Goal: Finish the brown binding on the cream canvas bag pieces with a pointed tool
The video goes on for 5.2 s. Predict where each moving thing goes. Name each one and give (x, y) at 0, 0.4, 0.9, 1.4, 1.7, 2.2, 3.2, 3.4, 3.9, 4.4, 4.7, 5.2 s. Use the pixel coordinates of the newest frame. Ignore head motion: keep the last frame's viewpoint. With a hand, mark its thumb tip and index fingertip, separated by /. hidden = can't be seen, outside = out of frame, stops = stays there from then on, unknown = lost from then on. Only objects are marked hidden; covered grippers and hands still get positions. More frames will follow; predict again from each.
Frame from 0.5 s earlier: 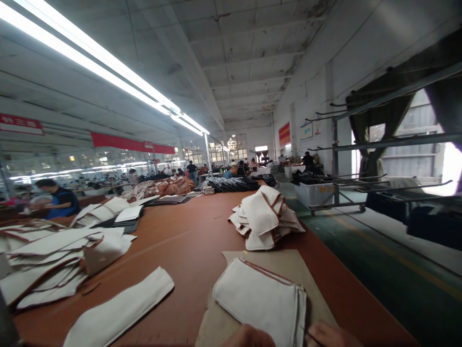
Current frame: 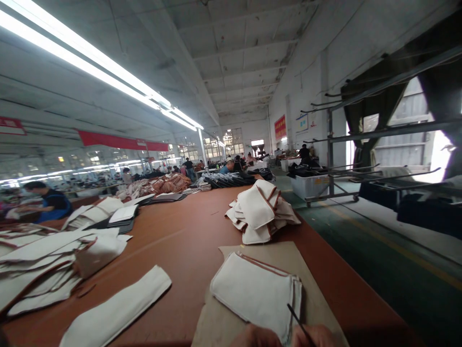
thin dark pointed tool: hidden hidden (306, 312) (302, 321) (305, 322) (309, 319) (308, 325) (310, 321) (323, 346) outside outside (320, 322)

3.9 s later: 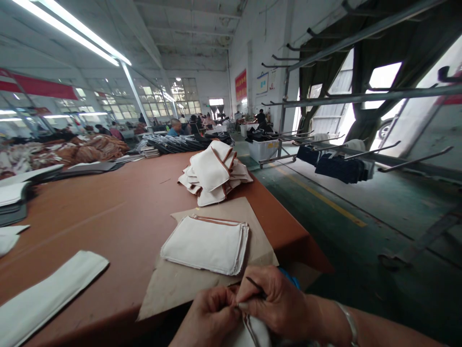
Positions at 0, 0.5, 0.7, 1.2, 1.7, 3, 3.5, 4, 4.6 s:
thin dark pointed tool: (255, 284) (267, 286) (274, 287) (254, 268) (258, 277) (252, 248) (202, 223) (235, 187) (249, 220)
cream canvas pouch with brown binding: (247, 330) (247, 332) (248, 329) (253, 322) (251, 330) (238, 316) (224, 271) (199, 167) (199, 167)
left hand: (244, 313)/(235, 319) (244, 305)/(236, 319) (243, 310)/(233, 323) (241, 313)/(224, 325) unknown
right hand: (242, 307)/(243, 315) (258, 321)/(251, 327) (258, 305)/(251, 312) (249, 304)/(250, 314) (257, 332)/(257, 324) (245, 277)/(243, 267) (206, 251)/(203, 249) (227, 191)/(228, 193) (243, 225)/(241, 226)

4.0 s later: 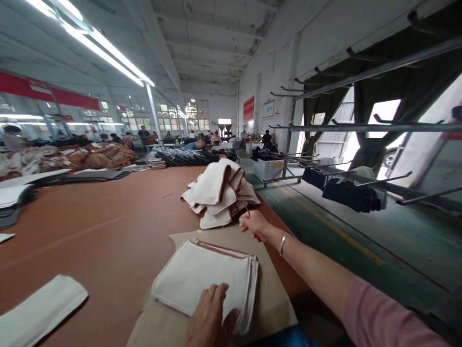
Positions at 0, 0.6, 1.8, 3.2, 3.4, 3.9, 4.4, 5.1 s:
thin dark pointed tool: (248, 213) (261, 255) (225, 290) (315, 236) (286, 317) (268, 346) outside outside
cream canvas pouch with brown binding: (202, 280) (212, 277) hidden hidden hidden hidden hidden hidden
right hand: (239, 217)/(239, 219) (255, 260)/(252, 261) (206, 337)/(201, 290) (297, 265)/(290, 267) outside outside outside outside

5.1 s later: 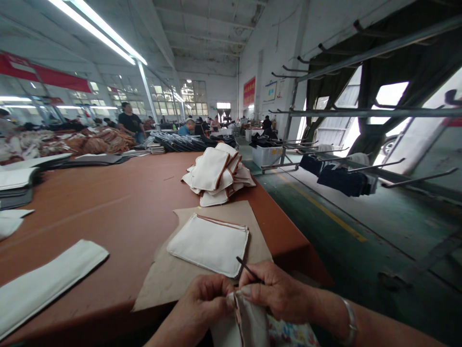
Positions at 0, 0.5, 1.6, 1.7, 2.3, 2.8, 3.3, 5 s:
thin dark pointed tool: (248, 270) (245, 268) (247, 284) (249, 281) (263, 269) (262, 286) (253, 276) hidden
cream canvas pouch with brown binding: (240, 322) (242, 322) (242, 325) (244, 327) (255, 329) (256, 332) (254, 329) (222, 317)
right hand: (240, 296)/(248, 300) (239, 302)/(246, 300) (253, 305)/(252, 310) (255, 309)/(252, 315) (254, 284)/(255, 299) (247, 311)/(259, 317) (244, 302)/(258, 309) unknown

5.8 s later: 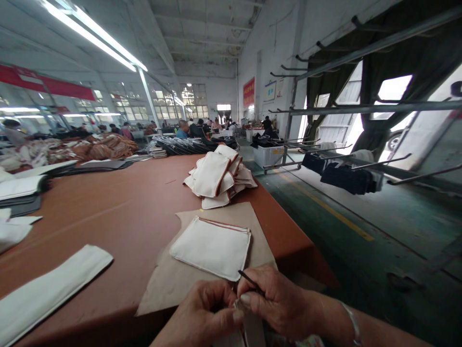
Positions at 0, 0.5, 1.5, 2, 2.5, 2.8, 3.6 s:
thin dark pointed tool: (250, 282) (250, 273) hidden hidden hidden (254, 284) (247, 287)
cream canvas pouch with brown binding: (244, 328) (248, 329) hidden hidden hidden (242, 337) (252, 338)
left hand: (244, 316)/(232, 320) (241, 322)/(241, 329) unknown

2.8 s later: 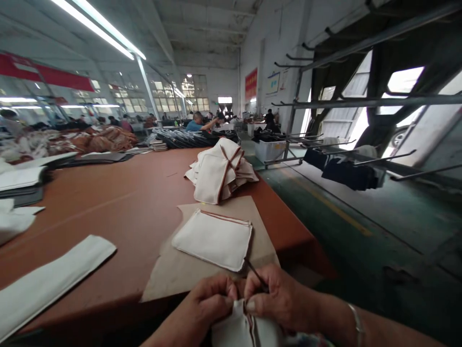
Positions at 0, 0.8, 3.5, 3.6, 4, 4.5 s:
thin dark pointed tool: (256, 275) (249, 277) hidden hidden (219, 152) (249, 204)
cream canvas pouch with brown binding: (244, 325) (254, 326) (229, 273) (221, 262) (189, 218) (211, 150)
left hand: (233, 307)/(233, 309) (260, 302)/(246, 318) unknown
right hand: (248, 313)/(251, 307) (253, 305)/(251, 302) (236, 299)/(230, 259) unknown

